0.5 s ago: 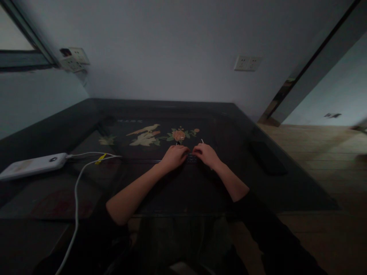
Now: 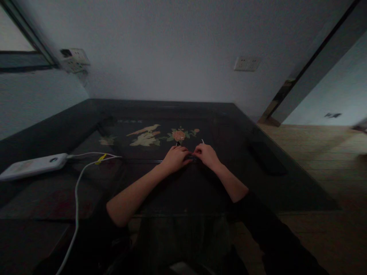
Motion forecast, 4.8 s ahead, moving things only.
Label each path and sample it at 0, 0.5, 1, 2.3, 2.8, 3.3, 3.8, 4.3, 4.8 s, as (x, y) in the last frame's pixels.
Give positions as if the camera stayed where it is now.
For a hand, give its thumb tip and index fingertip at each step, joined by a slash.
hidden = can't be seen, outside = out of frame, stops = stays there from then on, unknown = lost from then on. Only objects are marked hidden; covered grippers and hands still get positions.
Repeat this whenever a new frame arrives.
left hand: (192, 160)/(191, 155) (192, 160)/(192, 155) (190, 157)/(191, 153) (190, 158)/(190, 156) (191, 158)/(189, 157) (191, 158)/(190, 156) (191, 156)/(191, 155) (190, 147)/(189, 148) (191, 146)/(190, 148)
right hand: (192, 154)/(195, 155) (193, 153)/(194, 154) (195, 151)/(194, 151) (191, 162)/(191, 154) (192, 162)/(192, 154) (191, 162)/(191, 154) (191, 162)/(191, 154) (190, 149)/(191, 153) (196, 146)/(191, 151)

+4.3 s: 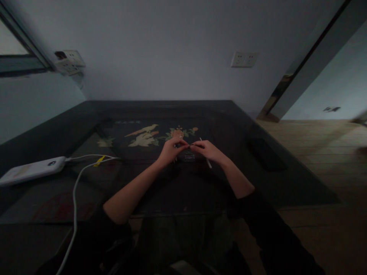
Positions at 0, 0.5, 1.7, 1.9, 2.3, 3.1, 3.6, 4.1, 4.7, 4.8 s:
metal razor handle: (175, 159) (175, 159) (175, 159) (175, 159) (175, 159) (175, 159) (175, 151) (171, 149) (195, 147) (194, 147)
small dark razor cartridge: (189, 145) (191, 146) (187, 142) (187, 143) (188, 143) (185, 140) (174, 133) (172, 131) (179, 142) (179, 142)
left hand: (188, 146)/(187, 147) (189, 145)/(188, 146) (186, 145)/(186, 142) (186, 146)/(186, 144) (189, 145)/(188, 143) (184, 139)/(186, 141) (176, 135)/(174, 132) (175, 134)/(173, 131) (181, 148)/(179, 139) (180, 147)/(178, 137)
right hand: (188, 148)/(189, 152) (194, 145)/(189, 149) (191, 141)/(191, 139) (190, 145)/(189, 144) (190, 145)/(189, 144) (188, 145)/(188, 141) (174, 149)/(177, 149) (169, 148)/(170, 144) (195, 142)/(191, 146) (193, 144)/(189, 147)

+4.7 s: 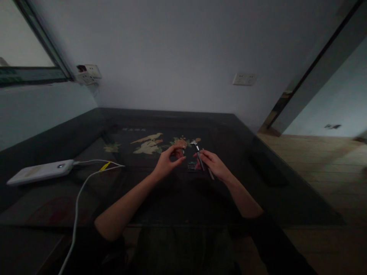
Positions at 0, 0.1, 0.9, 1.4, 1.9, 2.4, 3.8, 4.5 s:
small dark razor cartridge: (184, 152) (184, 152) (188, 157) stops
left hand: (185, 158)/(184, 149) (185, 158)/(183, 147) (190, 166)/(190, 152) (190, 166)/(191, 152) (190, 167)/(190, 152) stops
right hand: (199, 154)/(195, 157) (198, 155)/(193, 158) (198, 159)/(197, 158) (198, 161)/(196, 160) stops

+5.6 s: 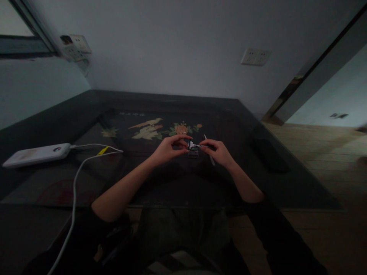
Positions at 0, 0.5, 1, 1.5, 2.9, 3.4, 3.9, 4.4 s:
metal razor handle: (201, 146) (201, 146) (201, 145) (201, 145) (201, 143) (210, 140) (207, 145) (201, 146)
small dark razor cartridge: (189, 144) (190, 144) (190, 143) (190, 143) (190, 141) (201, 132) (198, 140) (193, 141)
left hand: (189, 152)/(191, 139) (189, 152)/(191, 139) (189, 152)/(191, 139) (189, 151)/(191, 138) (190, 148)/(190, 137) (190, 150)/(193, 146) (192, 157)/(196, 156) (193, 161)/(197, 159)
right hand: (200, 147)/(198, 147) (199, 148)/(198, 148) (199, 147)/(198, 147) (200, 147)/(198, 148) (200, 143)/(198, 145) (208, 146)/(209, 144) (207, 151)/(207, 148) (200, 152)/(202, 148)

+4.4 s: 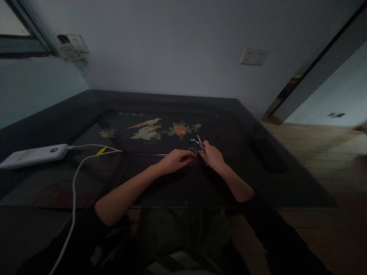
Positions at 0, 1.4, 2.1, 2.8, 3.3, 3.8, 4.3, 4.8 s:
metal razor handle: (200, 146) (214, 152) stops
small dark razor cartridge: (192, 141) (211, 141) stops
left hand: (191, 161)/(196, 159) (210, 166)/(211, 163) (208, 167)/(207, 166) (207, 167)/(208, 167) (194, 147)/(196, 146) (189, 148)/(191, 146) (191, 157)/(192, 146) (191, 159)/(193, 147)
right hand: (199, 151)/(201, 148) (214, 146)/(213, 144) (211, 147)/(212, 144) (211, 148)/(211, 145) stops

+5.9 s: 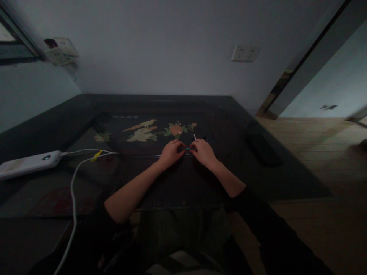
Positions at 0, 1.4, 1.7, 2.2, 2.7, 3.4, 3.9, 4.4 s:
left hand: (184, 151)/(185, 149) (184, 151)/(186, 150) (185, 147)/(187, 141) (188, 151)/(189, 140) (188, 142)/(193, 143) (186, 141)/(188, 142) (187, 160)/(188, 149) (190, 157)/(188, 145)
right hand: (190, 150)/(190, 149) (189, 150)/(188, 150) (189, 146)/(189, 147) (189, 144)/(192, 147) (192, 138)/(192, 139) (192, 140)/(194, 142) (190, 146)/(191, 148) (189, 147)/(190, 148)

